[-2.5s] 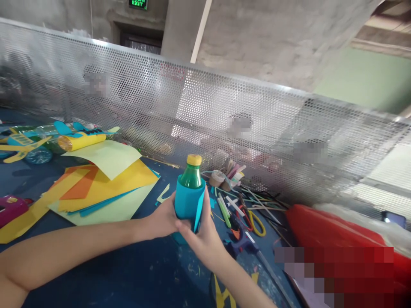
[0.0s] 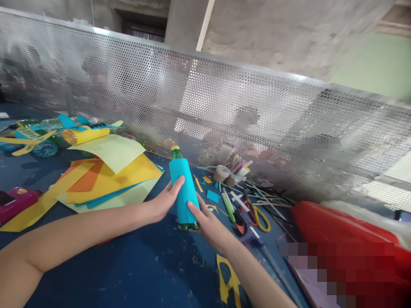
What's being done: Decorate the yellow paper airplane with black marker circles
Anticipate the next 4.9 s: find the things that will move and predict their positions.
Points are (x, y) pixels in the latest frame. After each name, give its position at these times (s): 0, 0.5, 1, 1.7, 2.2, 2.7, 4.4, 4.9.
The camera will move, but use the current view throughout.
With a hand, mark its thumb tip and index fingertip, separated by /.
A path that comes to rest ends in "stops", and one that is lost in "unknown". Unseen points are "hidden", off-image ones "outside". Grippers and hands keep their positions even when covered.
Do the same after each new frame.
bottle wrapped in blue paper: (184, 190) (185, 194) (197, 199) (191, 195) (190, 193) (189, 193) (189, 197) (190, 197)
dark blue hot glue gun: (249, 234) (249, 234) (249, 234) (249, 234) (249, 235) (260, 219) (217, 205) (223, 204)
left hand: (183, 176)/(185, 178) (183, 181)/(184, 182) (182, 207)/(194, 173) (178, 203)/(187, 182) (178, 203)/(185, 181) (177, 204)/(184, 181) (183, 206)/(188, 184) (184, 205)/(189, 184)
right hand: (190, 200)/(190, 188) (185, 206)/(191, 188) (204, 219)/(202, 188) (234, 208)/(234, 210) (235, 228)/(240, 224) (244, 224)/(253, 233) (205, 212)/(210, 234) (213, 209)/(216, 224)

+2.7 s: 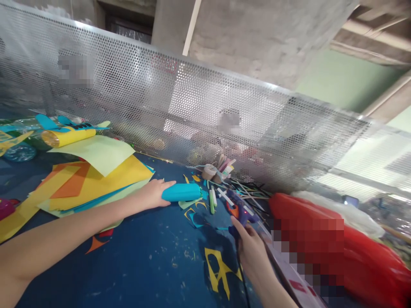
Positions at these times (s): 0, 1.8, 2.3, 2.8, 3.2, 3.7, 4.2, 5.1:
dark blue hot glue gun: (241, 210) (206, 201) (211, 199) (203, 201) (218, 196) (205, 200) (196, 198) (210, 197)
right hand: (230, 217)/(237, 224) (195, 209)/(200, 228) (203, 205)/(206, 219) (189, 208)/(195, 223) (208, 202)/(213, 218) (193, 208)/(200, 224) (186, 207)/(191, 221) (204, 204)/(211, 222)

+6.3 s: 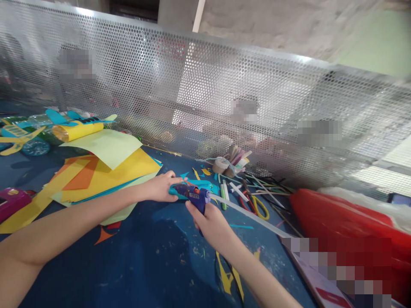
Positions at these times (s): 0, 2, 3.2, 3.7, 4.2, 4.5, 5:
bottle wrapped in blue paper: (191, 186) (188, 188) (188, 191) (188, 190) (185, 190) (185, 189) (182, 189)
dark blue hot glue gun: (193, 196) hidden (250, 231) stops
left hand: (177, 199)/(187, 179) (177, 197)/(183, 181) (178, 197)/(185, 183) (177, 197)/(185, 181) (170, 198)/(181, 188) (167, 195)/(175, 186) (169, 195)/(174, 188)

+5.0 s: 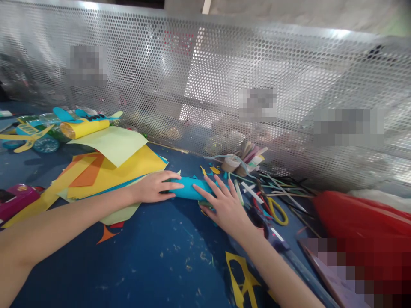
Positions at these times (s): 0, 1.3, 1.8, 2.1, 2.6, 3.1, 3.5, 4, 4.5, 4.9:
bottle wrapped in blue paper: (188, 188) (195, 189) (196, 189) (196, 189) (200, 183) (191, 173) (185, 180) (187, 184) stops
left hand: (174, 195)/(180, 188) (174, 194)/(178, 174) (174, 195)/(176, 170) (175, 195)/(175, 174) (167, 170)/(165, 152) (194, 167)/(198, 169) (183, 171)/(196, 181) (184, 176)/(197, 185) (183, 177)/(198, 187) (183, 176)/(198, 188)
right hand: (204, 202)/(194, 185) (214, 198)/(213, 183) (213, 206)/(213, 177) (214, 205)/(213, 181) (215, 201)/(215, 183) (206, 185)/(196, 188) (191, 199)/(189, 190) (185, 201)/(184, 189) (192, 201)/(183, 191) (186, 213)/(178, 194)

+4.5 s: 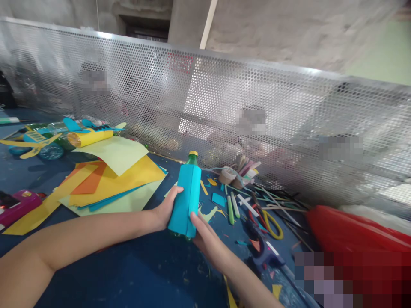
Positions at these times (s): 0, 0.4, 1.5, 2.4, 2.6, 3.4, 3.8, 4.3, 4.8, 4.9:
bottle wrapped in blue paper: (186, 197) (186, 197) (197, 193) (183, 186) (186, 189) (183, 192) (185, 191) (204, 185) (209, 191) (209, 192)
left hand: (182, 188)/(197, 198) (182, 186)/(196, 199) (203, 201)/(199, 176) (187, 172)/(187, 175) (191, 176)/(189, 176) (174, 154)/(181, 165) (177, 156)/(179, 164) (176, 164)/(176, 172) (159, 173)/(158, 167) (155, 168)/(151, 161)
right hand: (191, 212)/(182, 202) (185, 223)/(177, 204) (184, 216)/(191, 198) (195, 205)/(186, 198) (187, 211)/(186, 198) (187, 213)/(191, 199) (202, 201)/(197, 194) (209, 202)/(216, 190) (213, 201)/(224, 187) (213, 201)/(219, 186)

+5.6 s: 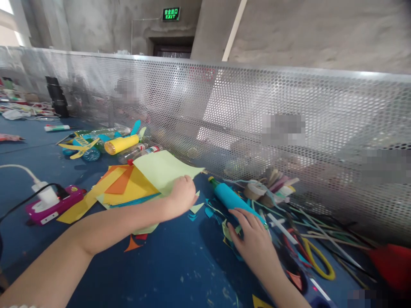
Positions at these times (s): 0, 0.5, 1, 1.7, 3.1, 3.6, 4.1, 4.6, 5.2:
light green paper sheet: (167, 171) (199, 210) (199, 214) (198, 216) (200, 211) (199, 210) (199, 209) (198, 218) (199, 217)
bare green plastic bottle: hidden (167, 171) (167, 171) (203, 188) (155, 160) stops
left hand: (198, 195)/(193, 185) (197, 243)/(219, 238) (176, 231)/(170, 229) (207, 208)/(204, 185) (184, 223)/(190, 210) (181, 224)/(188, 220) (176, 224)/(191, 210) (167, 233)/(186, 225) (166, 234)/(181, 231)
right hand: (229, 221)/(228, 210) (234, 245)/(212, 228) (225, 244)/(222, 244) (220, 233)/(223, 231) (221, 230)/(228, 227) (227, 231)/(230, 234) (226, 230)/(228, 231) (234, 261)/(225, 243) (232, 258)/(227, 250)

